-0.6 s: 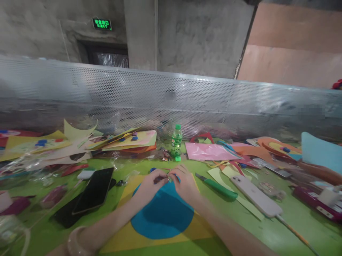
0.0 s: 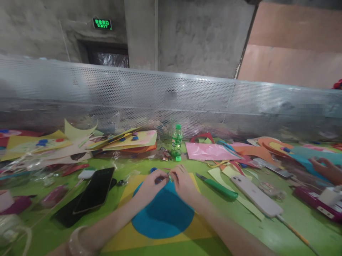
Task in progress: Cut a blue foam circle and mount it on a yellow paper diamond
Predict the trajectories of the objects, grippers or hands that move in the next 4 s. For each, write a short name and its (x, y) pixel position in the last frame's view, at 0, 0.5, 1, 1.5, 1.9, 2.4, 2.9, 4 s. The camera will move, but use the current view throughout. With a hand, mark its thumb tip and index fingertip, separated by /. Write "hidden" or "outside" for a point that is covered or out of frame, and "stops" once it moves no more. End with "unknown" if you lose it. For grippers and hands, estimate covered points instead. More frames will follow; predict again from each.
thin yellow-handled stick tool: hidden hidden (180, 176) (183, 170) (181, 174) (181, 174) hidden (178, 176)
right hand: (172, 174)/(170, 178) (170, 174)/(168, 173) (170, 173)/(169, 177) (179, 167)/(177, 170) (189, 175)/(188, 179) (188, 180)/(185, 181) (183, 179)/(181, 177) (171, 175)/(172, 174)

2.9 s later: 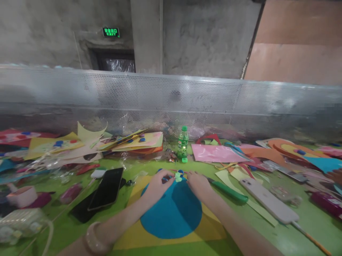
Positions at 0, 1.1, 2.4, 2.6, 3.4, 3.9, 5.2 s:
light green paper scrap: (178, 177) (174, 171) (175, 173) (176, 173) (175, 172) (173, 170) (175, 173)
left hand: (174, 178)/(176, 179) (173, 175)/(173, 174) (174, 175)/(173, 173) (174, 176)/(173, 175) (175, 176)/(173, 173) (173, 173)/(172, 170) (175, 177)/(173, 174)
right hand: (191, 181)/(188, 178) (179, 175)/(180, 174) (177, 177)/(175, 179) (178, 177)/(176, 180) (182, 172)/(180, 174) (188, 170)/(187, 172) unknown

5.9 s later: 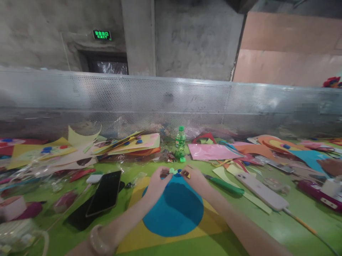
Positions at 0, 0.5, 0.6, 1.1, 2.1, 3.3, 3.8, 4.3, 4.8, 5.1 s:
left hand: (173, 174)/(170, 173) (173, 174)/(170, 173) (174, 174)/(170, 173) (173, 177)/(174, 175) (175, 176)/(176, 175) (177, 180)/(177, 176) (177, 178)/(176, 176) (174, 175)/(172, 172) stops
right hand: (184, 175)/(182, 176) (184, 172)/(181, 172) (183, 170)/(181, 172) (177, 177)/(173, 172) (178, 174)/(175, 173) (180, 176)/(179, 177) (179, 177)/(177, 179) (183, 172)/(179, 169) (183, 173)/(180, 172) (182, 177)/(181, 178)

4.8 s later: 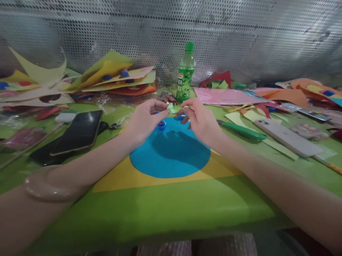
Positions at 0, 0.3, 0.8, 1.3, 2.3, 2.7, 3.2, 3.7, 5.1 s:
light green paper scrap: (172, 108) (170, 107) (170, 103) (175, 102) (174, 101) (174, 100) (174, 100) (175, 101) (156, 90)
thin yellow-handled stick tool: (183, 109) (187, 116) (178, 113) (192, 114) (194, 113) (194, 113) (196, 114) (197, 114) (176, 110)
left hand: (172, 113)/(168, 110) (170, 112)/(166, 108) (170, 111)/(168, 106) (176, 112)/(177, 110) (176, 112)/(177, 111) (176, 111)/(175, 112) (178, 113)/(176, 115) (179, 115)/(178, 118) (160, 102)/(159, 103)
right hand: (185, 109)/(179, 109) (183, 118)/(180, 119) (178, 122)/(178, 120) (182, 110)/(176, 108) (181, 109)/(178, 109) (182, 109)/(177, 109) (182, 111)/(184, 116) (185, 109)/(188, 118) (179, 118)/(182, 116)

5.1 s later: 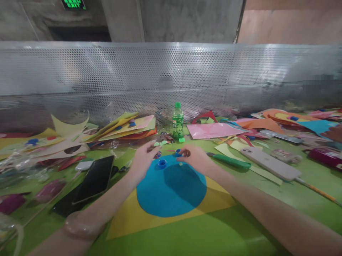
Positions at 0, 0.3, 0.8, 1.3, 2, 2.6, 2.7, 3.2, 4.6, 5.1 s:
light green paper scrap: (159, 144) (131, 137) (149, 147) (149, 147) (149, 147) (149, 147) (149, 147) (149, 147) (149, 147) hidden
blue bottle cap: (158, 154) (158, 154) (158, 154) (158, 154) (158, 154) (158, 154) (158, 154) (158, 154) (158, 154) (153, 147)
blue bottle cap: (178, 153) (178, 153) (178, 153) (178, 153) (178, 153) (178, 153) (178, 153) (178, 153) (178, 153) (192, 150)
thin yellow-handled stick tool: (174, 151) (173, 151) (173, 151) (178, 155) (184, 155) (186, 154) (183, 155) hidden hidden (176, 148)
left hand: (162, 148)/(161, 147) (136, 139)/(133, 140) (138, 148)/(141, 135) (172, 160)/(176, 163) (172, 155)/(175, 159) (172, 154)/(173, 156) (172, 154)/(175, 156) (170, 165)/(168, 154) (164, 162)/(167, 156) (156, 157)/(156, 154)
right hand: (177, 157)/(179, 155) (179, 166)/(180, 167) (181, 153)/(177, 156) (176, 157)/(170, 157) (175, 156)/(172, 155) (177, 153)/(171, 152) (175, 157)/(169, 152) (184, 172)/(184, 177) (198, 141)/(195, 143) (187, 151)/(188, 148)

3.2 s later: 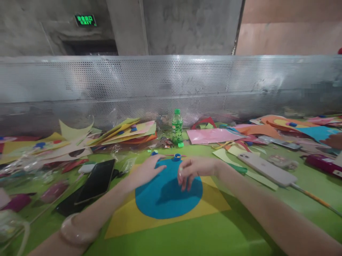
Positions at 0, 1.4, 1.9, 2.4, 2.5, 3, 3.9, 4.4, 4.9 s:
blue bottle cap: (154, 154) (154, 154) (152, 151) (153, 150) (152, 151) (156, 150) (156, 149) (149, 148) (140, 144)
blue bottle cap: (177, 157) (177, 157) (190, 155) (182, 159) stops
green utility knife: (238, 169) (238, 169) (238, 169) (238, 169) (238, 169) (238, 169) (217, 161) (210, 158) hidden
left hand: (168, 169)/(167, 159) (163, 166)/(166, 160) (156, 161)/(156, 159) (149, 154)/(155, 150) (150, 155)/(154, 154) (157, 152)/(154, 155) (160, 152)/(158, 149) (152, 151)/(148, 150) (145, 145)/(142, 140)
right hand: (181, 175)/(181, 180) (197, 147)/(194, 148) (185, 156)/(187, 153) (179, 163)/(179, 158) (179, 163)/(179, 159) (179, 163)/(178, 160) (194, 156)/(199, 152) (214, 160)/(210, 159) (204, 156)/(202, 152)

